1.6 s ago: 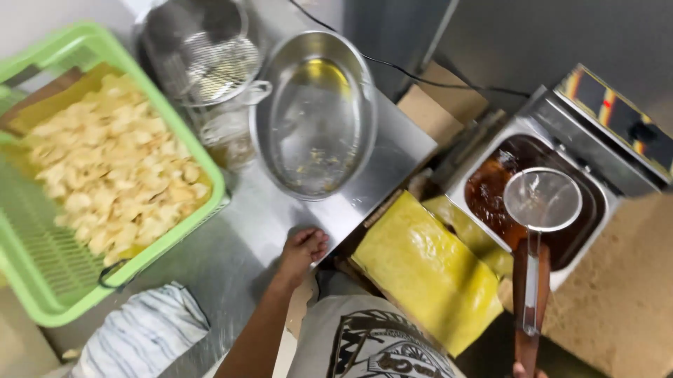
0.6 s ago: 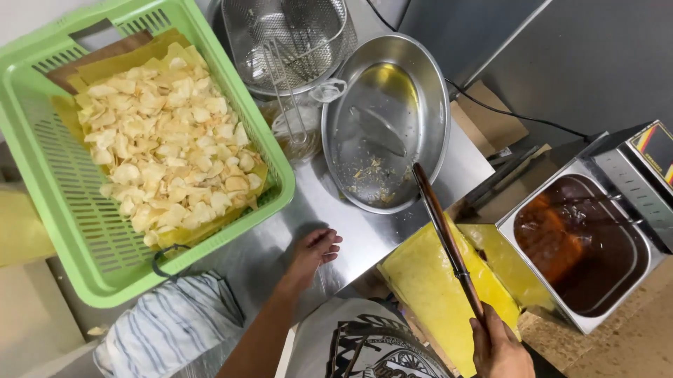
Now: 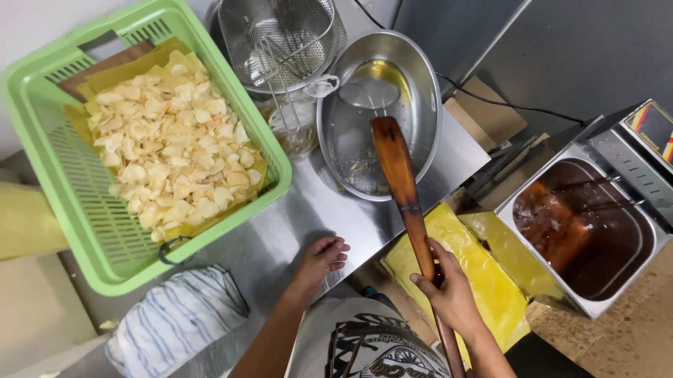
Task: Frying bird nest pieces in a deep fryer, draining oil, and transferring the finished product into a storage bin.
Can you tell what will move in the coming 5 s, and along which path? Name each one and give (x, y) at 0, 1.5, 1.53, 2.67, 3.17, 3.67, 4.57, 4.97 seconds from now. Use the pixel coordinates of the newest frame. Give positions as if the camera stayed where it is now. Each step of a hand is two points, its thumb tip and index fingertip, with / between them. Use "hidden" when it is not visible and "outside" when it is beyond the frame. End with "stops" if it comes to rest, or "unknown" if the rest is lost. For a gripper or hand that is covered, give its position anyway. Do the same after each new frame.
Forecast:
mesh skimmer with long wooden handle: (409, 208) (414, 191) stops
wire fryer basket: (280, 44) (280, 44) (280, 44) (528, 50) (647, 224) (602, 218) (590, 219) (590, 219)
white plastic carrier bag: (297, 119) (297, 119) (297, 119) (297, 119) (297, 119) (297, 119) (306, 112) (306, 157)
left hand: (340, 244)/(342, 242) (295, 254)/(298, 251) (293, 255)/(296, 252) unknown
right hand: (413, 276)/(427, 239) (444, 217)/(436, 209) (424, 206)/(415, 197) (547, 176)/(534, 180) (653, 282)/(646, 279) (630, 298)/(588, 281) (505, 311)/(497, 306) (461, 276)/(452, 261)

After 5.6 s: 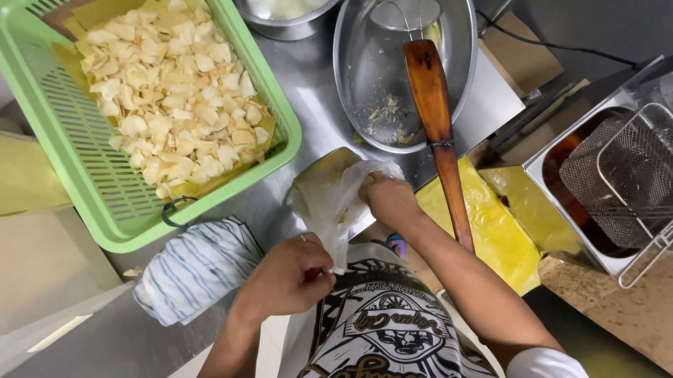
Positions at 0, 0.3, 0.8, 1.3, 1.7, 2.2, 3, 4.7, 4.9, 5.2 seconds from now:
white plastic carrier bag: (336, 197) (336, 203) (335, 199) (330, 194) (331, 191) (317, 192) (296, 218) (331, 212) (329, 206) (329, 206)
clear knotted pouch of cooking oil: (324, 176) (326, 179) (327, 183) (330, 199) (329, 195) (324, 196) (306, 210) hidden (601, 247) (602, 239)
left hand: (334, 276)/(322, 285) (320, 262)/(313, 249) (333, 223)/(330, 206) (329, 240)/(325, 211) (327, 235)/(318, 206) (325, 229)/(303, 198) (315, 214)/(305, 204) (321, 228)/(315, 210) (334, 210)/(325, 190) (562, 248)/(595, 223)
right hand: (370, 197)/(370, 199) (377, 196)/(373, 200) (388, 226)/(382, 222) (358, 226)/(355, 224) (349, 221)/(348, 216) (335, 215)/(340, 212) (335, 212)/(335, 219) unknown

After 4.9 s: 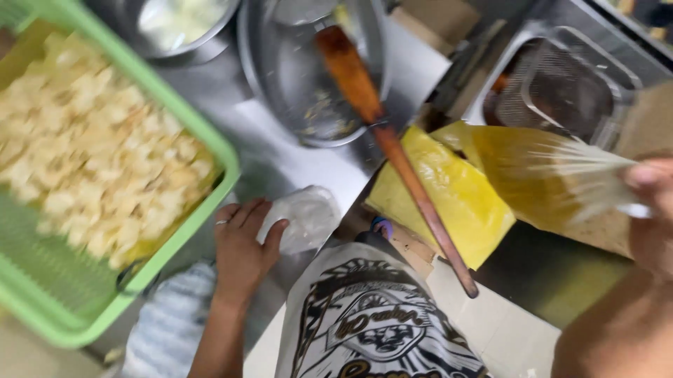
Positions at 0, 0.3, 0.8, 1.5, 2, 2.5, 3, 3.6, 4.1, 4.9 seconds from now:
clear knotted pouch of cooking oil: (542, 176) (536, 170) (582, 208) (668, 167) outside outside (621, 91) (578, 101) (584, 97) (586, 92)
black-handled scissors: hidden hidden hidden outside outside outside (652, 120) (612, 114) (580, 113) (616, 107)
left hand: (291, 220)/(275, 203) (503, 190)/(522, 159) (585, 192)/(592, 191) outside outside outside (627, 73)/(627, 75) (582, 88)/(580, 87) (583, 86)/(581, 86) (579, 77)/(582, 85)
right hand: (638, 174)/(636, 174) (591, 171)/(588, 172) (614, 195)/(616, 203) outside outside outside (652, 140)/(652, 124) (619, 129)/(618, 125) (593, 116)/(597, 113) (619, 118)/(629, 118)

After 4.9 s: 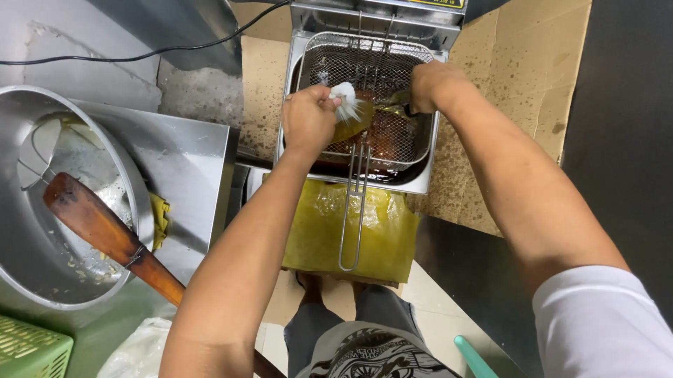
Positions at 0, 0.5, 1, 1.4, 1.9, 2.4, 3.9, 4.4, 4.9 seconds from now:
clear knotted pouch of cooking oil: (348, 113) (343, 111) (343, 112) (341, 117) (349, 114) (344, 116) (353, 112) (372, 93) (359, 102)
black-handled scissors: (404, 104) (416, 93) (432, 92) (433, 122) (420, 159) (421, 168) hidden hidden hidden
left hand: (333, 101)/(337, 110) (327, 102)/(335, 101) (339, 88)/(343, 88) (345, 81)/(344, 92) (343, 76)/(332, 96) (342, 75)/(330, 95) (346, 68)/(340, 67) (359, 41)/(353, 45) (311, 68)/(311, 66)
right hand: (410, 116)/(425, 107) (421, 113)/(430, 107) (437, 110)/(449, 96) (449, 141)/(453, 129) (437, 163)/(440, 162) (433, 176)/(436, 172) (631, 280)/(645, 261) (374, 128)/(385, 133) (413, 97)/(412, 104)

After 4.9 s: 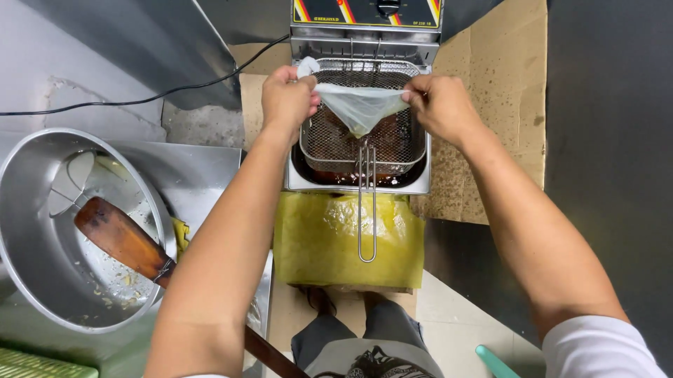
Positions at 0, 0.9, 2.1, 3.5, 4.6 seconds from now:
clear knotted pouch of cooking oil: (357, 106) (367, 91) (371, 90) (376, 77) (383, 59)
left hand: (314, 81)/(313, 79) (333, 78)/(331, 92) (359, 80)/(372, 81) (363, 83)/(378, 83) (366, 72)/(377, 67)
right hand: (404, 97)/(403, 104) (404, 74)/(401, 81) (382, 90)/(382, 96) (377, 100)/(375, 106) (381, 105)/(381, 102)

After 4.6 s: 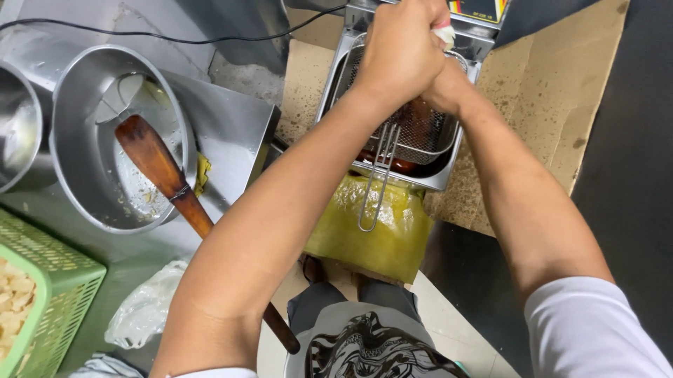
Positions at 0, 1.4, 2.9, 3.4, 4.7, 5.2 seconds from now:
white plastic carrier bag: (145, 309) (145, 309) (250, 345) (296, 326) (235, 323) (225, 310)
clear knotted pouch of cooking oil: (444, 40) (321, 97) hidden hidden hidden hidden
left hand: (424, 44)/(437, 40) (91, 293)/(71, 286) outside (234, 323)/(226, 318) (214, 326)/(215, 324) (195, 345)/(199, 338)
right hand: (429, 91)/(430, 89) (312, 100)/(300, 85) (261, 349)/(266, 331) (303, 330)/(308, 320) (239, 324)/(244, 311) (217, 319)/(231, 301)

